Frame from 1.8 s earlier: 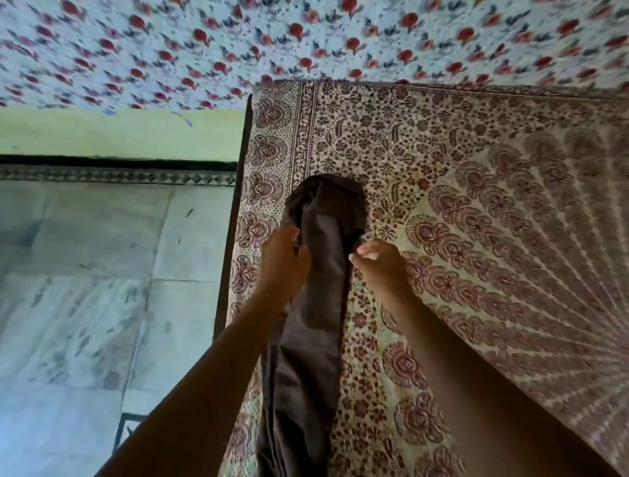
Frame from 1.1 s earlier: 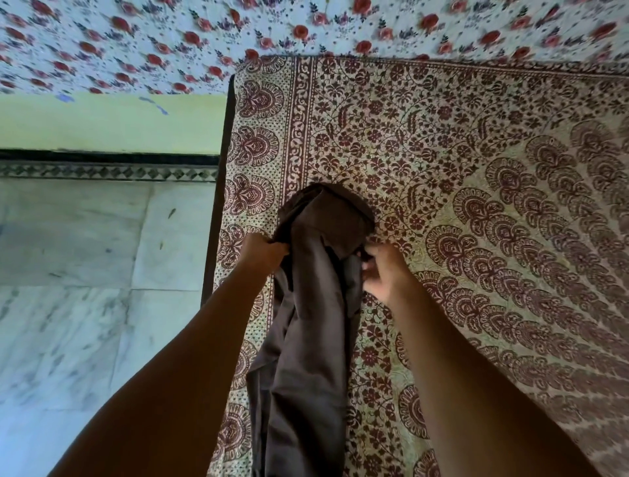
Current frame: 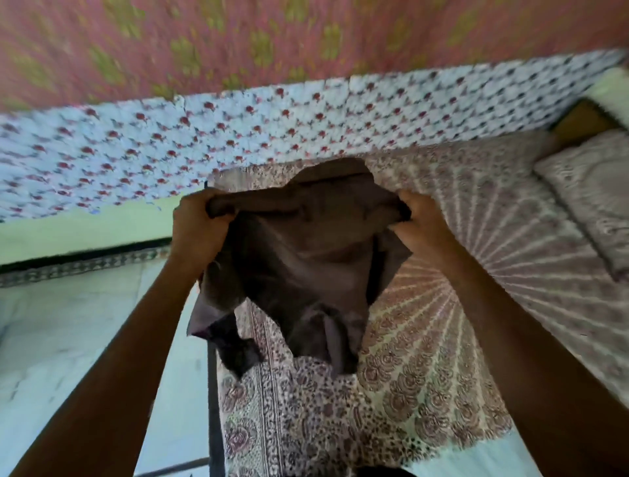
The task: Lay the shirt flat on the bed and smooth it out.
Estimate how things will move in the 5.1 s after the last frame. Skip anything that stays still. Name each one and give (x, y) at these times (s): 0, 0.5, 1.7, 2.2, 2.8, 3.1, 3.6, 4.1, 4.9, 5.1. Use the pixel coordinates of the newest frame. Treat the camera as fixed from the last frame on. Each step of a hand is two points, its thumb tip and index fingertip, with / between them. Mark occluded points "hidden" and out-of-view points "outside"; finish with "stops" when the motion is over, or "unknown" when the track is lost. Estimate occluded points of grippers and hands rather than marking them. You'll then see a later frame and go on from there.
dark brown long-sleeved shirt: (305, 251) (463, 265) outside (501, 290) (429, 252) (425, 265) (427, 272) (438, 285) (447, 285) (445, 289)
left hand: (230, 217)/(233, 207) (325, 191)/(318, 184) outside/(601, 343) (417, 236)/(420, 229) (391, 224)/(383, 208) (416, 262)/(403, 248) (426, 317)/(407, 299) (433, 342)/(414, 324) (462, 356)/(445, 334) (461, 358)/(445, 335)
right hand: (385, 219)/(388, 221) (603, 219)/outside outside (541, 213)/(536, 198) (449, 204)/(447, 190) (434, 257)/(431, 241) (452, 300)/(453, 280) (478, 332)/(478, 316) (537, 337)/(542, 326) (521, 336)/(534, 335)

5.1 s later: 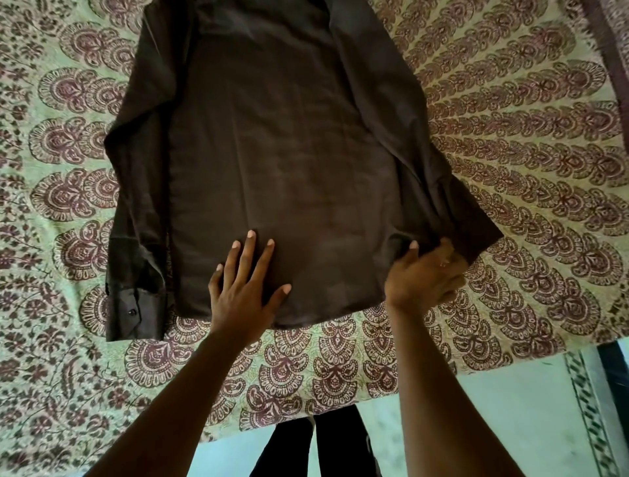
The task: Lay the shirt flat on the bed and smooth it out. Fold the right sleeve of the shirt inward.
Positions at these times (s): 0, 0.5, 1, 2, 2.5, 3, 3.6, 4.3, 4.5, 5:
dark brown long-sleeved shirt: (275, 152) (287, 153) (286, 156) (275, 158) (282, 148) (291, 140) (304, 123) (317, 86) (348, 59) outside
left hand: (287, 284)/(267, 242) (289, 285)/(269, 243) (287, 286)/(268, 245) (293, 279)/(279, 235) (306, 300)/(287, 246) (341, 281)/(330, 231) (411, 214)/(388, 166) (457, 105)/(445, 66) (497, 85)/(492, 48) (524, 24)/outside
right hand: (414, 246)/(440, 244) (455, 267)/(465, 270) (467, 252)/(464, 262) (317, 270)/(322, 236) (370, 275)/(382, 238) (436, 273)/(448, 244) (548, 165)/(551, 166) (582, 72)/(580, 69) (617, 36)/(608, 46) outside

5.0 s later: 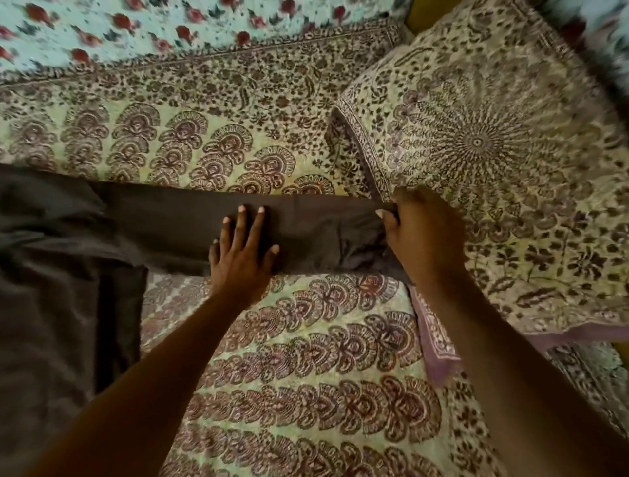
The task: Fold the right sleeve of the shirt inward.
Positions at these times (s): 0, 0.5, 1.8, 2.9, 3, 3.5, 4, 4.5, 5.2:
dark brown long-sleeved shirt: (59, 305) (99, 280) (20, 307) outside outside outside outside outside outside
left hand: (277, 243)/(259, 210) (294, 218)/(272, 188) (211, 240)/(193, 204) (194, 252)/(190, 228) (160, 284)/(151, 258) (145, 322)/(145, 313) (118, 353)/(122, 343) (117, 399)/(124, 355) outside/(106, 440)
right hand: (389, 210)/(404, 199) (398, 177)/(394, 169) (216, 219)/(215, 194) (228, 240)/(230, 208) (195, 254)/(197, 223) (177, 267)/(182, 234) (139, 334)/(150, 302) (147, 371)/(163, 347) outside

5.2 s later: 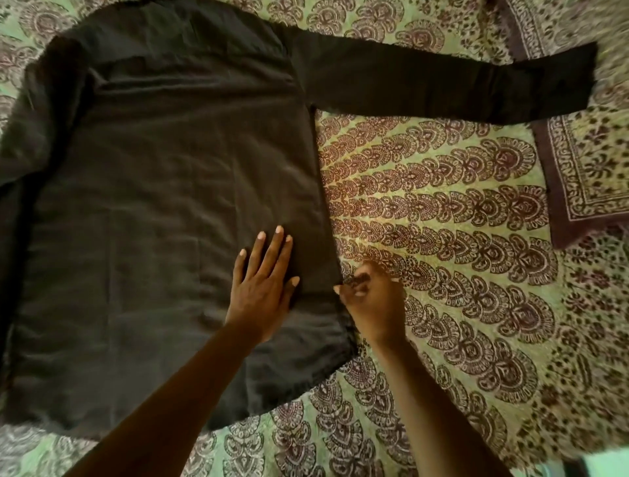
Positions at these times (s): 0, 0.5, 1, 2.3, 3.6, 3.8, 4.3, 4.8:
dark brown long-sleeved shirt: (177, 207) (178, 222) (179, 228) (176, 231) (176, 215) (174, 220) (144, 257) (139, 260)
left hand: (294, 277)/(284, 240) (329, 367)/(316, 315) (326, 386)/(324, 363) (231, 293)/(215, 260) (221, 312)/(202, 258) (201, 367)/(181, 315) (150, 375)/(125, 331) (74, 420)/(56, 379)
right hand: (334, 289)/(348, 281) (367, 342)/(376, 333) (363, 370)/(356, 345) (255, 297)/(265, 254) (259, 328)/(265, 268) (229, 321)/(235, 270) (200, 360)/(204, 311) (149, 421)/(145, 374)

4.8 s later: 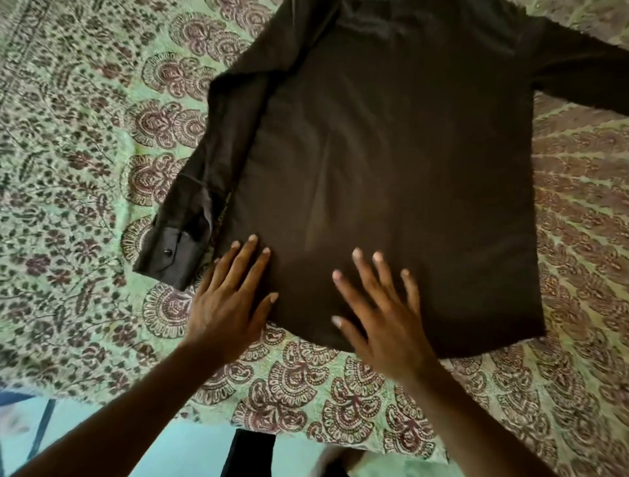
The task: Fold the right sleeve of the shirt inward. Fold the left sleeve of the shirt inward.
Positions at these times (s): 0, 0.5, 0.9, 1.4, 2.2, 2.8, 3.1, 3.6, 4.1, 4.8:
dark brown long-sleeved shirt: (388, 157) (378, 152) (366, 145) (374, 137) (379, 125) (390, 123) (389, 121) (368, 128) (349, 114) (333, 99)
left hand: (269, 291)/(260, 250) (229, 234)/(236, 200) (227, 191)/(242, 151) (253, 150)/(266, 122) (271, 104)/(265, 67) (271, 97)/(268, 70) (263, 126)/(264, 93) (216, 200)/(223, 165) (154, 202)/(157, 166) (97, 123)/(104, 128)
right hand: (339, 314)/(342, 271) (250, 304)/(267, 262) (267, 209)/(301, 174) (299, 170)/(335, 147) (281, 131)/(305, 97) (286, 95)/(321, 65) (260, 195)/(286, 149) (244, 260)/(285, 227) (214, 271)/(242, 261) (229, 98)/(224, 108)

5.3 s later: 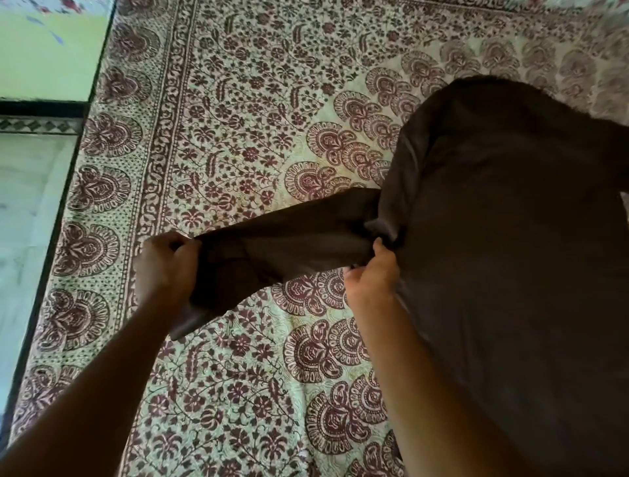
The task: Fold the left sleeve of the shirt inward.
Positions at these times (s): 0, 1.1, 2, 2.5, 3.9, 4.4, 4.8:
dark brown long-sleeved shirt: (511, 270) (389, 203) (430, 212) (495, 230) (515, 261) (514, 289) (516, 311)
left hand: (193, 243)/(199, 245) (122, 137)/(118, 138) (202, 155)/(200, 140) (344, 168)/(365, 142) (417, 363)/(427, 313) (435, 379)/(438, 333) (410, 471)/(426, 439)
right hand: (371, 237)/(363, 237) (229, 181)/(239, 191) (294, 160)/(316, 145) (417, 179)/(420, 172) (465, 289)/(476, 271) (443, 434)/(450, 399) (457, 469)/(487, 441)

